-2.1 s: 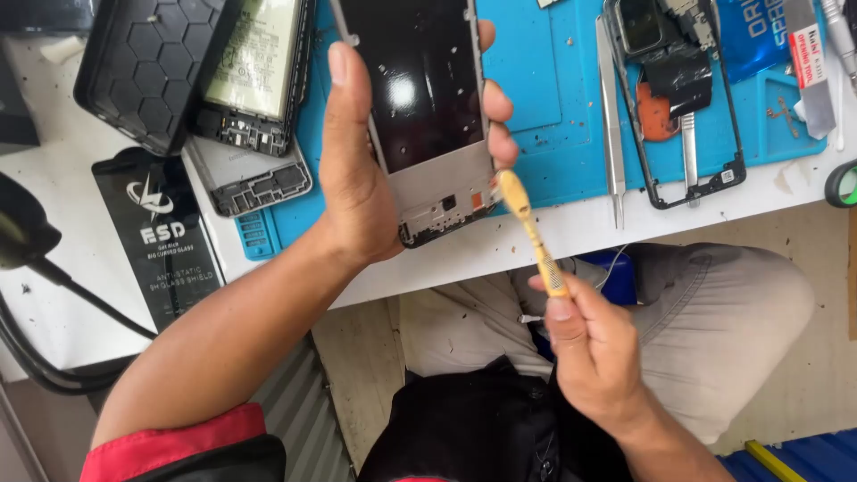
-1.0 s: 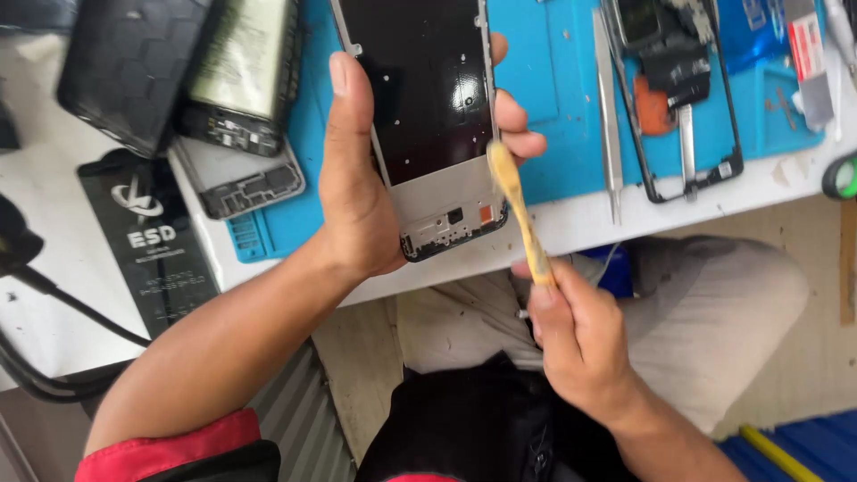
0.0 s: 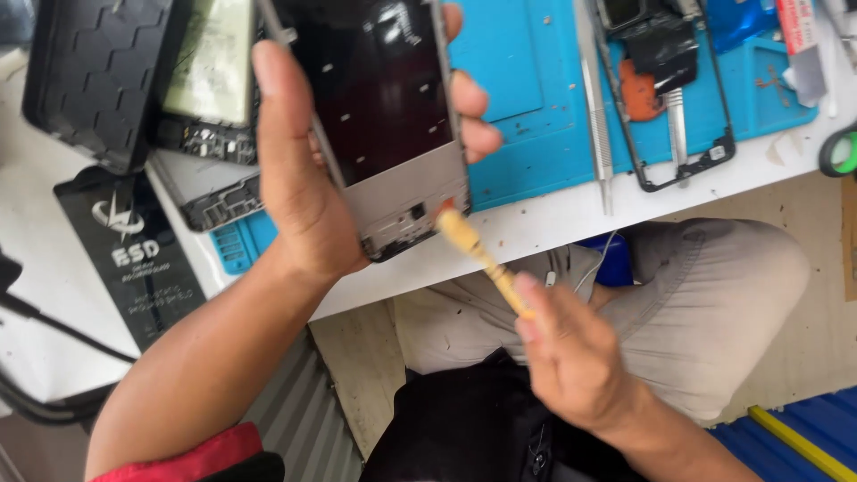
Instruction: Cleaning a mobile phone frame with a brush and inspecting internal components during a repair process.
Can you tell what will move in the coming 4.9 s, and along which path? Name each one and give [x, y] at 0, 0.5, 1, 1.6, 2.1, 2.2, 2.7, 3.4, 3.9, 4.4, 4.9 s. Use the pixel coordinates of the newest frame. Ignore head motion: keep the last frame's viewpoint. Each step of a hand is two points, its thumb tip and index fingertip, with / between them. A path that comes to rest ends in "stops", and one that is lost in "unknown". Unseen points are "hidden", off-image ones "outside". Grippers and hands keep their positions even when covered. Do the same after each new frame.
opened phone frame with Oppo battery: [378, 96] [368, 71] [372, 67] [355, 85] [364, 83] [381, 93] [430, 112] [469, 139] [491, 188] [499, 224] [495, 228]
yellow toothbrush: [495, 272] [497, 267] [431, 303] [502, 255] [502, 246] [557, 228] [540, 240] [546, 250] [708, 187] [652, 213] [649, 218]
left hand: [262, 62]/[457, 32] [265, 54]/[450, 20] [279, 60]/[459, 31] [234, 53]/[423, 9] [249, 54]/[435, 14] [266, 53]/[456, 28] [434, 151]/[500, 84] [453, 191]/[526, 139] [463, 232]/[542, 212] [474, 269]/[542, 288] [473, 275]/[534, 301]
right hand: [529, 324]/[530, 283] [530, 317]/[538, 280] [477, 338]/[471, 307] [527, 310]/[534, 269] [533, 306]/[534, 264] [568, 290]/[579, 246] [562, 291]/[569, 255] [587, 294]/[587, 258] [692, 270]/[734, 226] [663, 260]/[685, 229] [668, 269]/[691, 238]

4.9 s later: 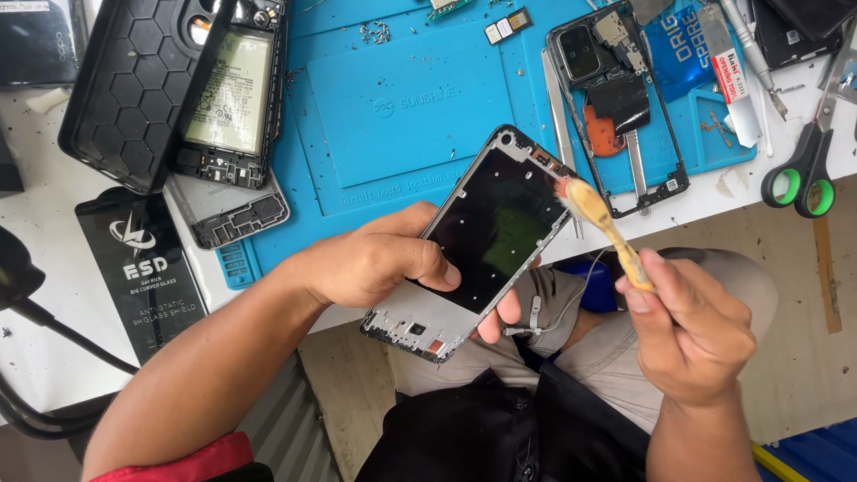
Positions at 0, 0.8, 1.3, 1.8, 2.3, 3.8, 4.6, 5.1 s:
yellow toothbrush: [617, 241] [554, 269] [565, 260] [603, 232] [596, 232] [580, 217] [559, 253] [573, 265]
left hand: [455, 283]/[510, 308] [456, 275]/[499, 304] [451, 275]/[493, 304] [453, 281]/[493, 311] [455, 290]/[496, 326] [454, 290]/[488, 327] stops
right hand: [636, 288]/[653, 258] [597, 305]/[604, 274] [605, 306]/[610, 270] [621, 277]/[635, 245] [619, 279]/[632, 251] [598, 262]/[615, 236] [578, 304]/[592, 270] [593, 314]/[609, 283]

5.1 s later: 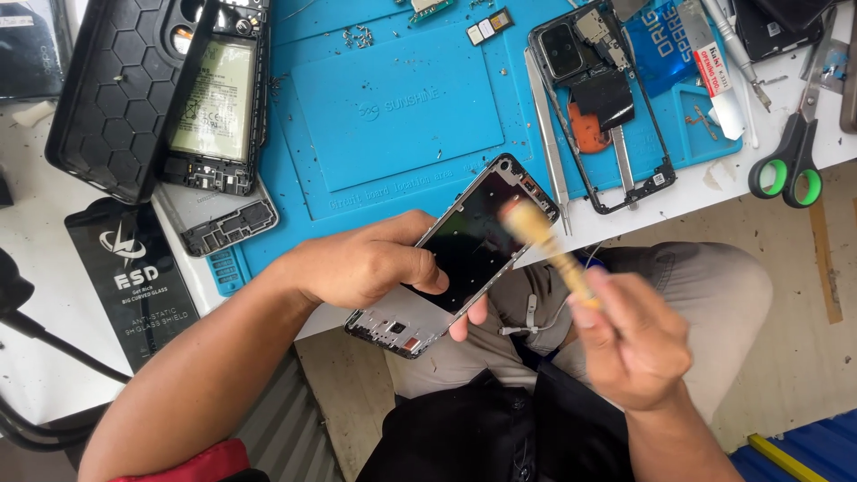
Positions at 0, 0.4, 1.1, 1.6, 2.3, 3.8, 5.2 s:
opened phone frame with Oppo battery: [455, 254] [459, 257] [463, 271] [479, 270] [465, 266] [443, 239] [418, 175]
yellow toothbrush: [562, 261] [589, 235] [584, 134] [496, 146] [558, 120] [499, 232] [432, 311]
left hand: [440, 286]/[476, 318] [445, 285]/[479, 317] [455, 294]/[490, 324] [475, 280]/[502, 280] [484, 280]/[517, 305] [409, 164]/[479, 291] [340, 116]/[481, 170]
right hand: [583, 310]/[597, 278] [593, 295]/[611, 260] [545, 214]/[553, 188] [553, 199]/[556, 170] [614, 195]/[606, 184] [532, 284]/[527, 253] [481, 364]/[462, 319]

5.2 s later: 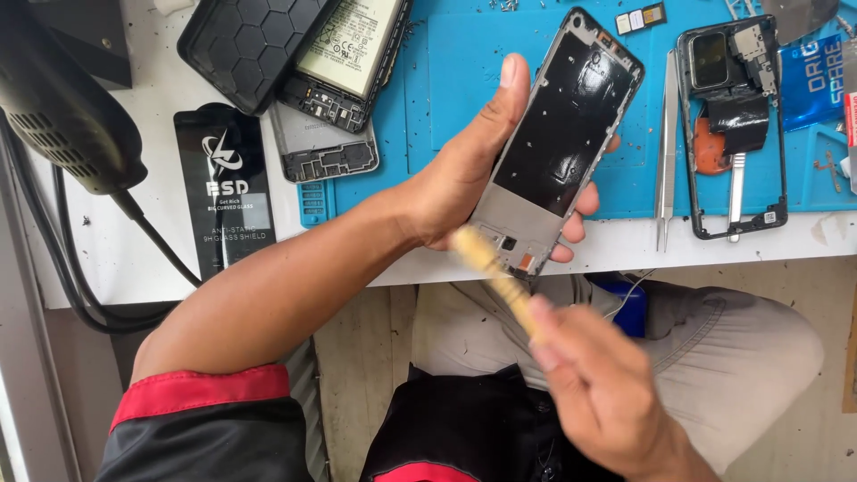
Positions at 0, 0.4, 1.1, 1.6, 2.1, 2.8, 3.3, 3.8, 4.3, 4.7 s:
opened phone frame with Oppo battery: [553, 145] [533, 113] [499, 90] [520, 116] [517, 116] [522, 109] [620, 92] [614, 110] [629, 139] [614, 149]
yellow toothbrush: [509, 288] [621, 283] [564, 217] [568, 228] [666, 225] [595, 261] [781, 181] [754, 198] [746, 233] [758, 228]
left hand: [505, 63]/[612, 156] [503, 70]/[595, 78] [524, 111]/[528, 33] [545, 167]/[566, 65] [531, 138]/[562, 51] [528, 120]/[546, 56] [547, 106]/[571, 52] [569, 132]/[591, 90] [580, 152]/[611, 120] [577, 149]/[606, 120]
right hand: [547, 352]/[542, 302] [547, 323]/[569, 283] [524, 235]/[539, 246] [524, 272]/[537, 286] [572, 276]/[565, 282] [516, 257]/[548, 237] [649, 233]/[654, 239] [626, 251]/[629, 249] [620, 273]/[632, 267] [629, 278]/[633, 266]

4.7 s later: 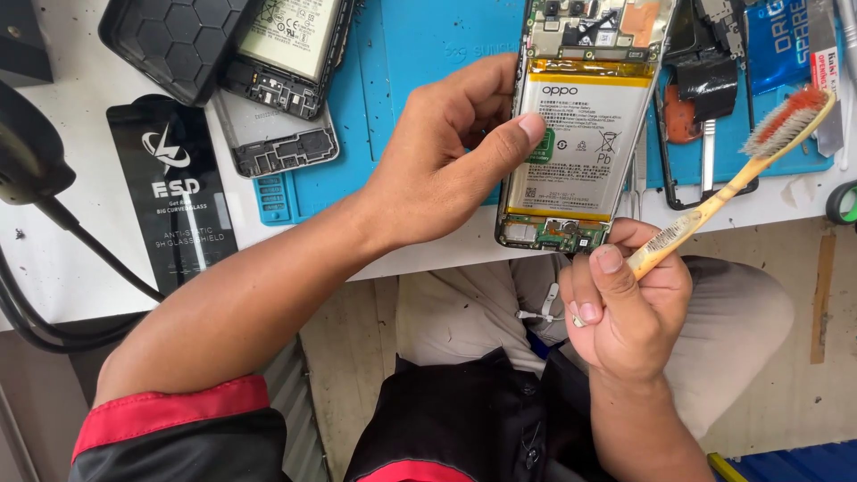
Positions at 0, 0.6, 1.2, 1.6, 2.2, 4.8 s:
opened phone frame with Oppo battery: [580, 118] [582, 119] [587, 119] [585, 121] [547, 107] [410, 25]
yellow toothbrush: [727, 191] [731, 196] [771, 192] [773, 181] [721, 162] hidden
left hand: [539, 118]/[569, 86] [537, 117]/[569, 90] [544, 117]/[569, 97] [545, 117]/[565, 105] [521, 99]/[530, 69] outside
right hand: [603, 251]/[607, 240] [608, 256]/[610, 242] [651, 259]/[644, 244] [657, 257]/[645, 237] [613, 247]/[606, 233] [795, 123]/[806, 69]

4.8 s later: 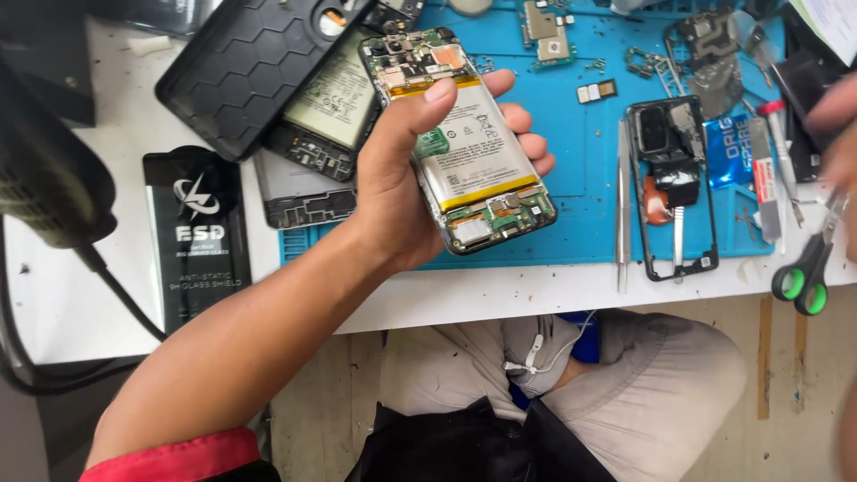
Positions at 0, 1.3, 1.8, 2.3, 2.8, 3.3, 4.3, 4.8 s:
yellow toothbrush: hidden [596, 282] [583, 279] [566, 276] [564, 286] [582, 288] [563, 277] [576, 278]
left hand: [443, 93]/[509, 80] [472, 138]/[507, 61] [478, 148]/[516, 67] [483, 152]/[520, 74] [474, 140]/[508, 62] [468, 137]/[505, 58] [480, 151]/[518, 80] [467, 138]/[506, 69]
right hand: [746, 222]/[752, 178] [596, 333]/[618, 289] [581, 335]/[603, 295] [572, 330]/[588, 286] [567, 341]/[586, 295] [578, 348]/[602, 304] [561, 330]/[580, 289] [566, 336]/[593, 289]

